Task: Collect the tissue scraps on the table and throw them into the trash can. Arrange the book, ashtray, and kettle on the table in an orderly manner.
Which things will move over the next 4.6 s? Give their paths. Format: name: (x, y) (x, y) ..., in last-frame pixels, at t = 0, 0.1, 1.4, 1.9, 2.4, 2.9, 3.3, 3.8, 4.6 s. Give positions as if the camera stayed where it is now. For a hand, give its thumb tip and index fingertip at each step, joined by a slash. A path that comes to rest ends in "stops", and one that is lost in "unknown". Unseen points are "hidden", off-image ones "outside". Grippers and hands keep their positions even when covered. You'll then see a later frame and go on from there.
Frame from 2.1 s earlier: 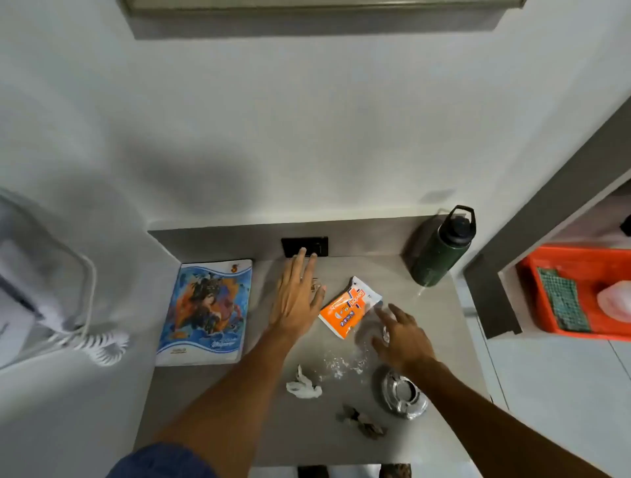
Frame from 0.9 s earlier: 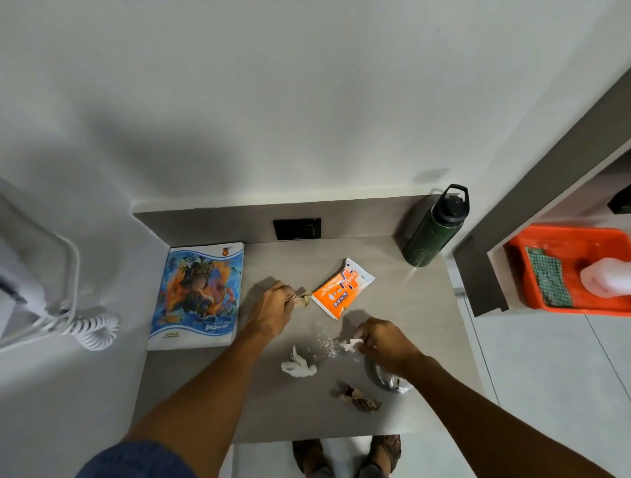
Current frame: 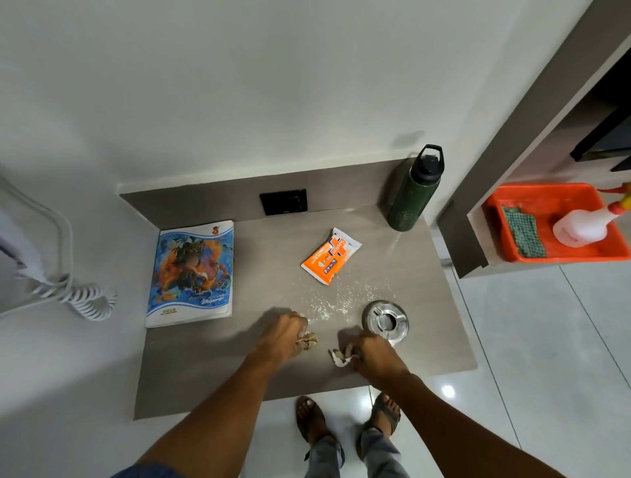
tan crumpled tissue scrap: (308, 340) (307, 341) (489, 291) (492, 312) (478, 325) hidden hidden hidden hidden
small white tissue scrap: (339, 358) (342, 359) (499, 320) (499, 330) hidden hidden hidden hidden hidden
white crumpled tissue: (305, 320) (302, 319) (465, 289) (474, 309) (463, 323) hidden hidden hidden hidden
dark brown crumpled scrap: (351, 355) (355, 354) (501, 333) (497, 341) hidden hidden hidden hidden hidden
left hand: (301, 345)/(303, 338) (300, 343)/(303, 338) (483, 303)/(478, 289) (487, 318)/(484, 308) (473, 329)/(467, 311) (487, 322)/(474, 304) (497, 296)/(482, 276) (431, 266)/(417, 246) (342, 263)/(332, 240)
right hand: (357, 357)/(347, 354) (362, 360)/(354, 352) (507, 328)/(516, 328) (505, 335)/(510, 340) (481, 345)/(488, 349) (480, 337)/(487, 334) (481, 327)/(494, 319) (429, 297)/(444, 276) (375, 344)/(378, 301)

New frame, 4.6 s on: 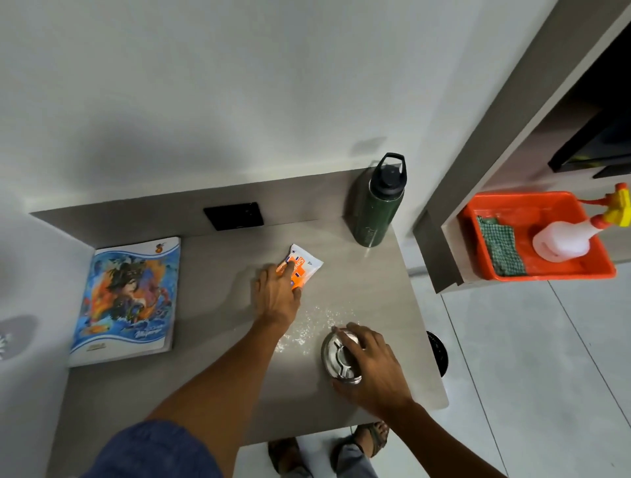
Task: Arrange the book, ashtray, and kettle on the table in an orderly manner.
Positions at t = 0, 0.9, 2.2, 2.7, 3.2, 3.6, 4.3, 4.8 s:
orange and white wipes packet: (297, 269) (141, 274) (105, 283) stops
round steel ashtray: (343, 356) (203, 293) (160, 269) stops
green water bottle with black lid: (379, 204) (379, 204) (379, 204) (379, 204) (381, 202) (356, 215) (234, 222) (210, 225)
left hand: (299, 287)/(289, 259) (149, 287)/(126, 276) (150, 298)/(141, 284) (235, 314)/(220, 287) (246, 327)/(225, 299) stops
right hand: (332, 384)/(338, 331) (185, 319)/(194, 272) (177, 292)/(190, 241) (288, 278)/(315, 247) (350, 218)/(397, 201) (328, 225)/(365, 205) (205, 244)/(239, 208) (186, 250)/(216, 211)

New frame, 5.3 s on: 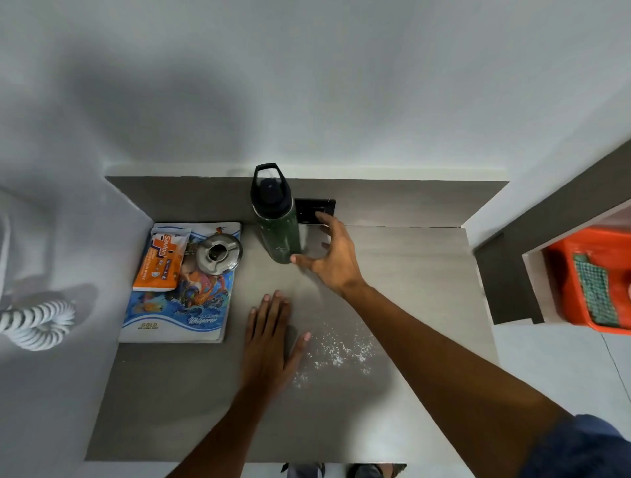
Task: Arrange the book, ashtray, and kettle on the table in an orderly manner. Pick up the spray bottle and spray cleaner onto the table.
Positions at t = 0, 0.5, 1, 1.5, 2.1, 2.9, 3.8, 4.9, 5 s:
spray bottle with yellow trigger head: outside outside outside outside outside outside (371, 418) (391, 471) outside
left hand: (303, 332)/(283, 300) (339, 313)/(320, 281) (455, 315)/(432, 276) (507, 328)/(481, 290) (497, 326)/(476, 286) (504, 332)/(475, 290) (285, 360)/(264, 329) (265, 379)/(245, 337) (265, 378)/(244, 336)
right hand: (290, 259)/(318, 215) (404, 260)/(425, 227) (540, 279)/(577, 260) outside outside outside (392, 337)/(371, 362) (435, 396)/(403, 420) (451, 414)/(419, 438)

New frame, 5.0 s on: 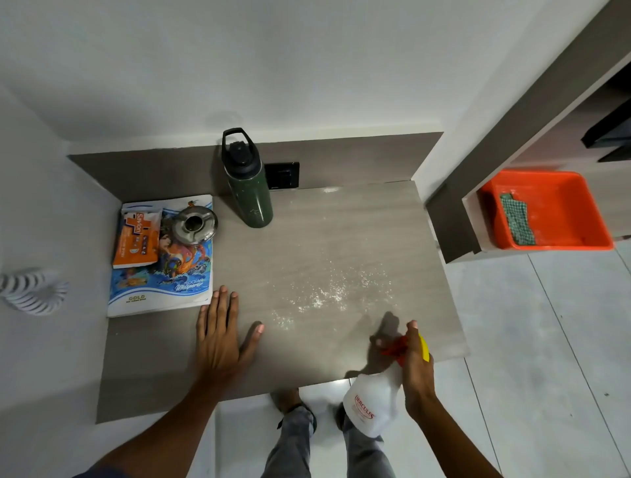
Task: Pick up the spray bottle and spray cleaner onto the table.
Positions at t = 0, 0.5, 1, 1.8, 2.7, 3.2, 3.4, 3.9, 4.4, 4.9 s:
spray bottle with yellow trigger head: (375, 397) (354, 445) (322, 415) (370, 414) (346, 398) (380, 382) (402, 362) (464, 307) (537, 250) (547, 223)
left hand: (256, 325)/(231, 294) (254, 324)/(232, 294) (254, 323)/(232, 294) (254, 325)/(232, 296) (262, 321)/(235, 293) (314, 299)/(290, 272) (346, 289)/(323, 263) (421, 273)/(400, 246) (454, 268)/(433, 241) (446, 272)/(427, 239)
right hand: (413, 325)/(390, 349) (364, 345)/(344, 370) (338, 322)/(318, 344) (400, 333)/(384, 360) (363, 319)/(343, 341) (413, 302)/(394, 325) (452, 286)/(427, 308) (556, 241)/(518, 251) outside/(611, 201) (622, 168)/(620, 183)

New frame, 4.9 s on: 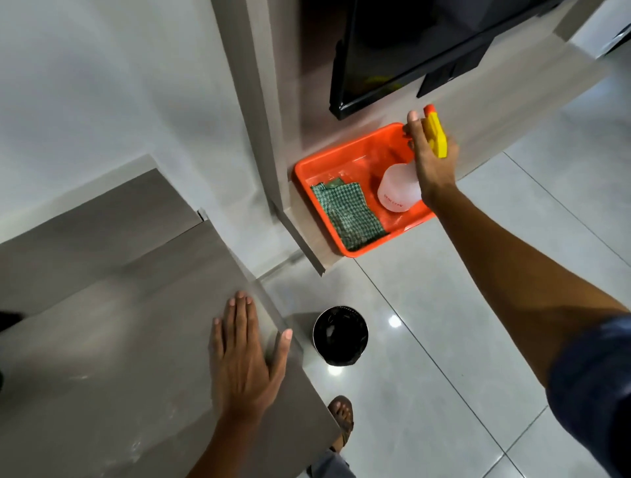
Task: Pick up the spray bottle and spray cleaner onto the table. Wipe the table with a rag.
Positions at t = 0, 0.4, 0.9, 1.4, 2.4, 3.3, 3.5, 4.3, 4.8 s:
green checkered rag: (348, 213) (348, 213) (348, 213) (338, 202) (305, 235) (222, 372) (187, 332) (149, 456) (103, 419)
left hand: (281, 331)/(241, 299) (276, 329)/(241, 299) (276, 329)/(241, 297) (276, 328)/(242, 297) (207, 357)/(188, 326) outside outside outside outside
right hand: (412, 116)/(428, 128) (410, 117)/(424, 118) (369, 212)/(378, 208) (329, 219)/(332, 195) (334, 223)/(297, 215) (196, 401)/(207, 353) (156, 351)/(169, 310) outside/(118, 453) (65, 463)/(74, 411)

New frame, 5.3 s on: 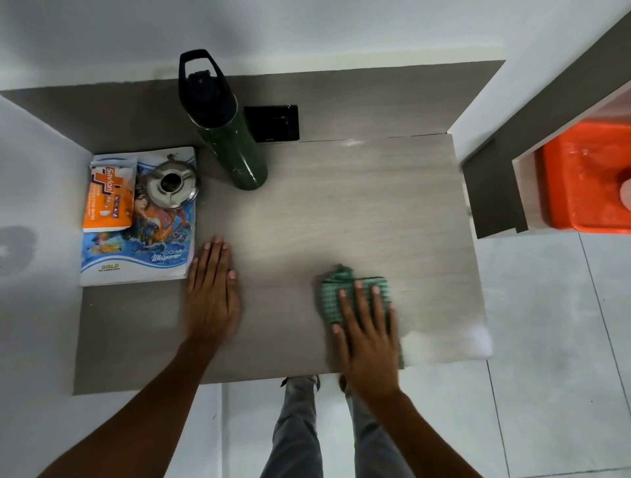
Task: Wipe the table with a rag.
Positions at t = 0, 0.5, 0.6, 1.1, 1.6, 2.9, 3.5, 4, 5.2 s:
green checkered rag: (357, 304) (455, 244) (432, 221) (329, 289) (448, 231) (459, 223) (319, 258) (467, 299) (623, 253)
left hand: (228, 273)/(221, 243) (243, 275)/(221, 242) (243, 275)/(221, 242) (245, 277)/(222, 243) (245, 276)/(222, 242) (237, 274)/(222, 245) (233, 273)/(222, 245) (236, 273)/(223, 244) (445, 245)/(426, 215)
right hand: (340, 324)/(348, 290) (432, 248)/(451, 225) (409, 224)/(428, 202) (315, 310)/(317, 275) (424, 240)/(440, 217) (438, 229)/(457, 209) (303, 281)/(306, 248) (447, 310)/(458, 281) outside/(623, 234)

